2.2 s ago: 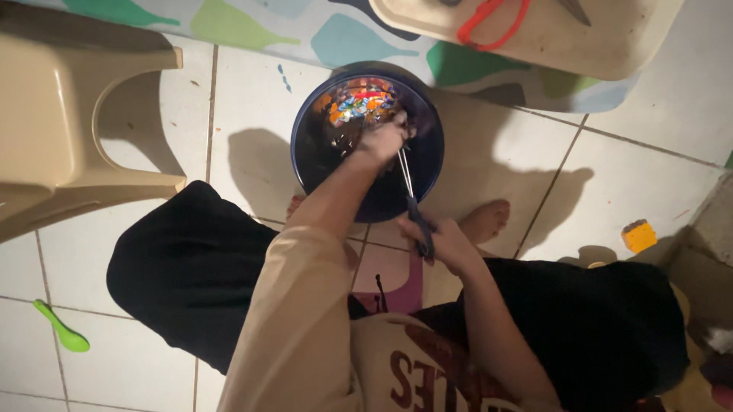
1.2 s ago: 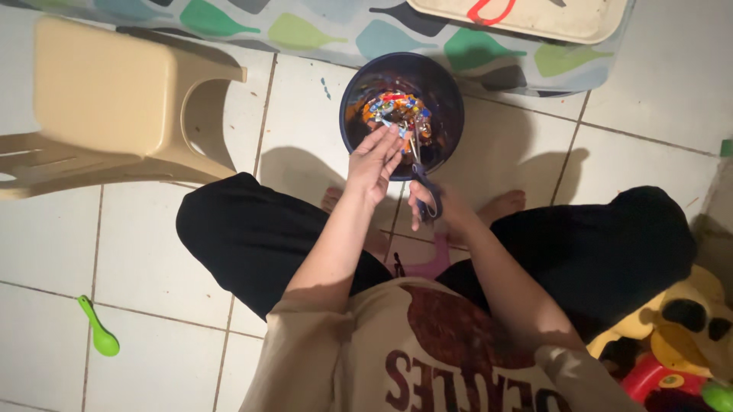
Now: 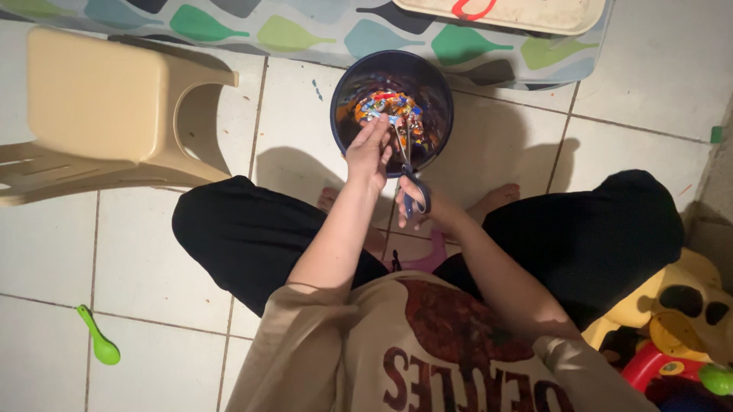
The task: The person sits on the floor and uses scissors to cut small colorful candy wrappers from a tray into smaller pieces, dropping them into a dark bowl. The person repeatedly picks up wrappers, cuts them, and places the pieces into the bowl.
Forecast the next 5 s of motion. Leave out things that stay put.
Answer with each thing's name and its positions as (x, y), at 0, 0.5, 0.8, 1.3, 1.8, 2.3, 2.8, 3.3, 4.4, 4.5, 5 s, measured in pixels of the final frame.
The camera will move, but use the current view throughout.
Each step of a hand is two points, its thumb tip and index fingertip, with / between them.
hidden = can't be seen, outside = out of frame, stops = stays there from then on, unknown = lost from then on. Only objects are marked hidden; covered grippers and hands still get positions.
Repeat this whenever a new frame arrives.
dark navy-handled scissors: (409, 171) (413, 161) (409, 167) (460, 118) (476, 72) (488, 107) (426, 168) (421, 179) (441, 160) (442, 160) (435, 170)
light blue candy wrapper: (388, 120) (395, 126) (397, 126) (386, 117) (417, 118) (413, 97) (403, 128) (390, 135) hidden hidden hidden
left hand: (384, 119)/(383, 116) (396, 130)/(394, 127) (396, 129)/(395, 128) (391, 121)/(390, 114) (418, 126)/(418, 122) (413, 102)/(409, 98) (396, 139)/(392, 133) (380, 144)/(375, 138) (381, 111)/(370, 108) (386, 115)/(376, 110) (374, 124)/(362, 125)
right hand: (404, 177)/(400, 201) (405, 175)/(409, 196) (405, 172)/(400, 198) (461, 143)/(472, 134) (496, 78)/(506, 55) (486, 128)/(497, 114) (419, 188)/(420, 189) (411, 189)/(423, 203) (432, 173)/(432, 188) (431, 173)/(431, 189) (427, 183)/(429, 192)

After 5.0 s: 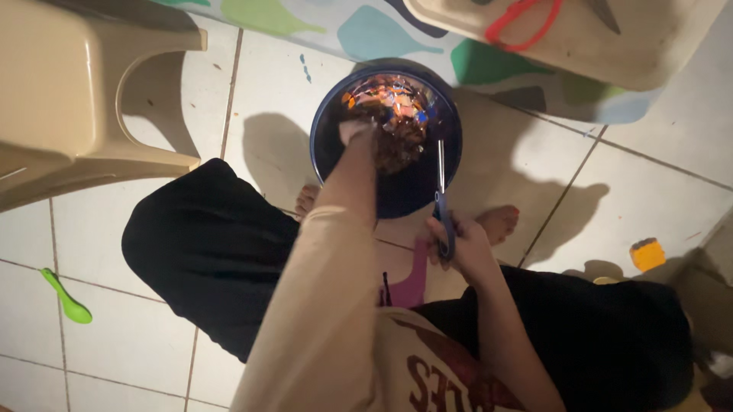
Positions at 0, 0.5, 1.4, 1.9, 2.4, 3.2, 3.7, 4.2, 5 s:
dark navy-handled scissors: (441, 200) (435, 198) (427, 198) (420, 191) (411, 184) (406, 195) (412, 184) (431, 170) (401, 210)
orange and blue candy wrapper: hidden hidden (392, 151) (374, 148) (380, 154) (376, 151) (379, 158) (397, 190) (387, 156)
left hand: (376, 118)/(362, 117) (349, 105)/(348, 109) (383, 159)/(384, 157) (366, 156)/(368, 158) (376, 160)/(378, 161) (376, 159)/(376, 160) (383, 164)/(383, 165) (404, 203)/(399, 198) (374, 158)/(371, 153)
right hand: (431, 218)/(431, 222) (423, 216)/(426, 225) (424, 212)/(418, 218) (415, 196)/(412, 213) (404, 196)/(412, 209) (400, 203)/(398, 220) (407, 197)/(408, 210) (411, 193)/(410, 188) (396, 224)/(396, 236)

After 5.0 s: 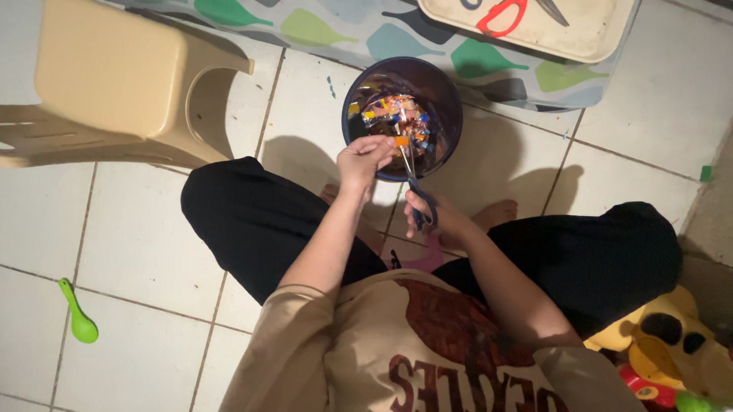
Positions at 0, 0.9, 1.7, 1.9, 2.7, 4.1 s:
dark navy-handled scissors: (413, 185) (440, 169) (429, 175) (425, 176) (410, 169) (454, 188)
salmon pink candy wrapper: hidden hidden (405, 120) (411, 133) (399, 139) hidden
left hand: (390, 142)/(387, 139) (383, 114)/(374, 111) (390, 121)/(391, 119) (395, 133)/(398, 129) (391, 142)/(393, 141) (391, 126)/(401, 123)
right hand: (410, 194)/(409, 213) (446, 171)/(423, 200) (420, 182)/(418, 202) (418, 185)/(417, 201) (401, 181)/(412, 201) (441, 197)/(465, 211)

